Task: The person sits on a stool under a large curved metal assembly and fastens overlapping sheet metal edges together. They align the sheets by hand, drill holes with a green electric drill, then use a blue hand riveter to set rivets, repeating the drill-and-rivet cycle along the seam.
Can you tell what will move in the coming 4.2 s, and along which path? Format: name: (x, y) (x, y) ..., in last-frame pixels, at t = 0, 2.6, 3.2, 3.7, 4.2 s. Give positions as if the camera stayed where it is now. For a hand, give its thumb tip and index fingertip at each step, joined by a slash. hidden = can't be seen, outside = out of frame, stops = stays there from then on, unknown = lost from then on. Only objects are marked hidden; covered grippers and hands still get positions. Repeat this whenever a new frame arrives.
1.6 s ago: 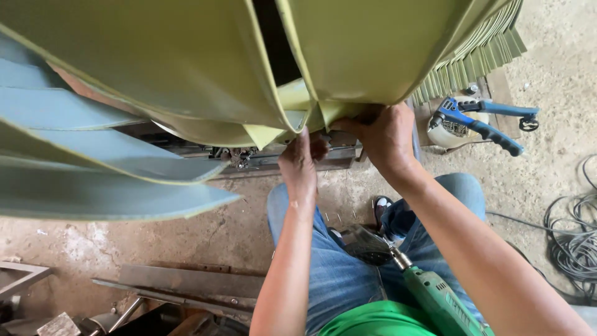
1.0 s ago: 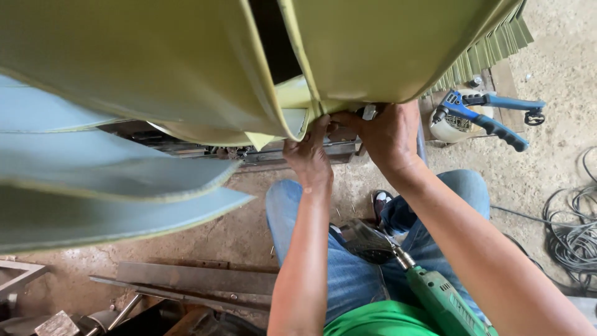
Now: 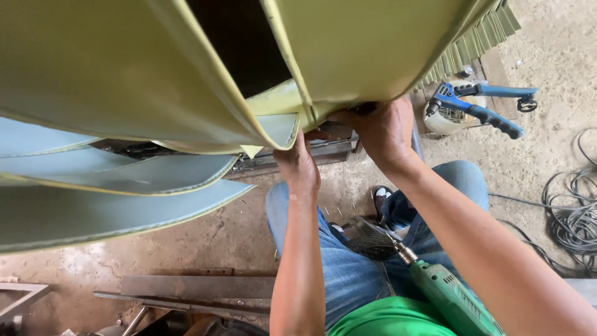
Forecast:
green electric drill: (446, 294) (447, 253) (391, 224) (386, 220) (380, 224)
curved olive-green metal sheet: (368, 49) (342, 31) (350, 34) (356, 36) (346, 35)
left hand: (298, 128)/(297, 123) (319, 124)/(308, 123) (323, 123)/(310, 118) (321, 129)/(314, 121) (322, 131)/(311, 124)
right hand: (333, 115)/(345, 95) (531, 292)/(534, 255) (391, 267)/(423, 219) (385, 265)/(416, 216) (379, 264)/(408, 216)

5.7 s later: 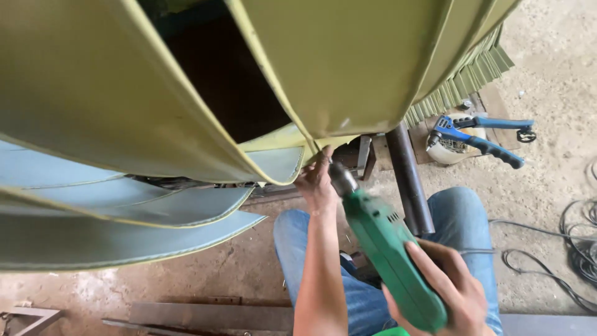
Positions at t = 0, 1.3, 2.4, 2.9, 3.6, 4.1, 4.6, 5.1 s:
green electric drill: (387, 250) (417, 302) stops
blue hand riveter: (471, 134) (471, 134) (532, 184) (354, 177) (338, 168) (328, 162) (328, 170) (327, 171)
curved olive-green metal sheet: (340, 63) (371, 35) (319, 57) (334, 61) (328, 56) stops
left hand: (327, 150)/(314, 144) (316, 148)/(306, 147) (315, 146)/(305, 142) (319, 146)/(309, 141) (318, 163)/(304, 147) (340, 176)/(322, 157) (332, 179)/(316, 157) (333, 177)/(317, 157)
right hand: (386, 285)/(410, 242) (462, 236)/(472, 211) (515, 198)/(520, 169) (339, 192)/(346, 181) (329, 180)/(347, 164) (331, 191)/(341, 162) (325, 198)/(327, 182) (330, 206)/(330, 179)

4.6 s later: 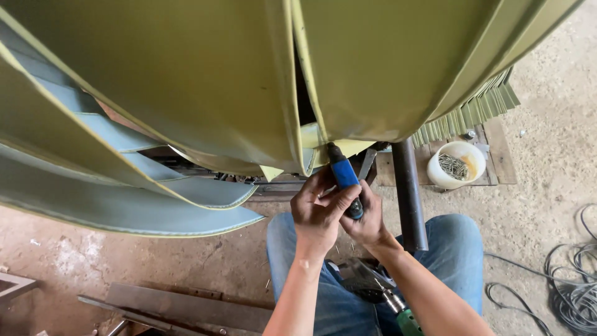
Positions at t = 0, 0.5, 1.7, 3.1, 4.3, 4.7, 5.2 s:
blue hand riveter: (346, 180) (345, 181) (348, 181) (354, 184) (356, 189) (348, 182) (351, 187)
left hand: (354, 190)/(339, 166) (355, 188)/(340, 166) (357, 189)/(342, 172) (329, 182)/(343, 187) (322, 188)/(340, 180) (315, 190)/(340, 180) (324, 196)/(339, 193)
right hand: (338, 207)/(342, 192) (340, 216)/(344, 189) (345, 234)/(357, 199) (345, 228)/(352, 228) (333, 216)/(336, 208) (330, 202)/(336, 190) (331, 219)/(339, 193)

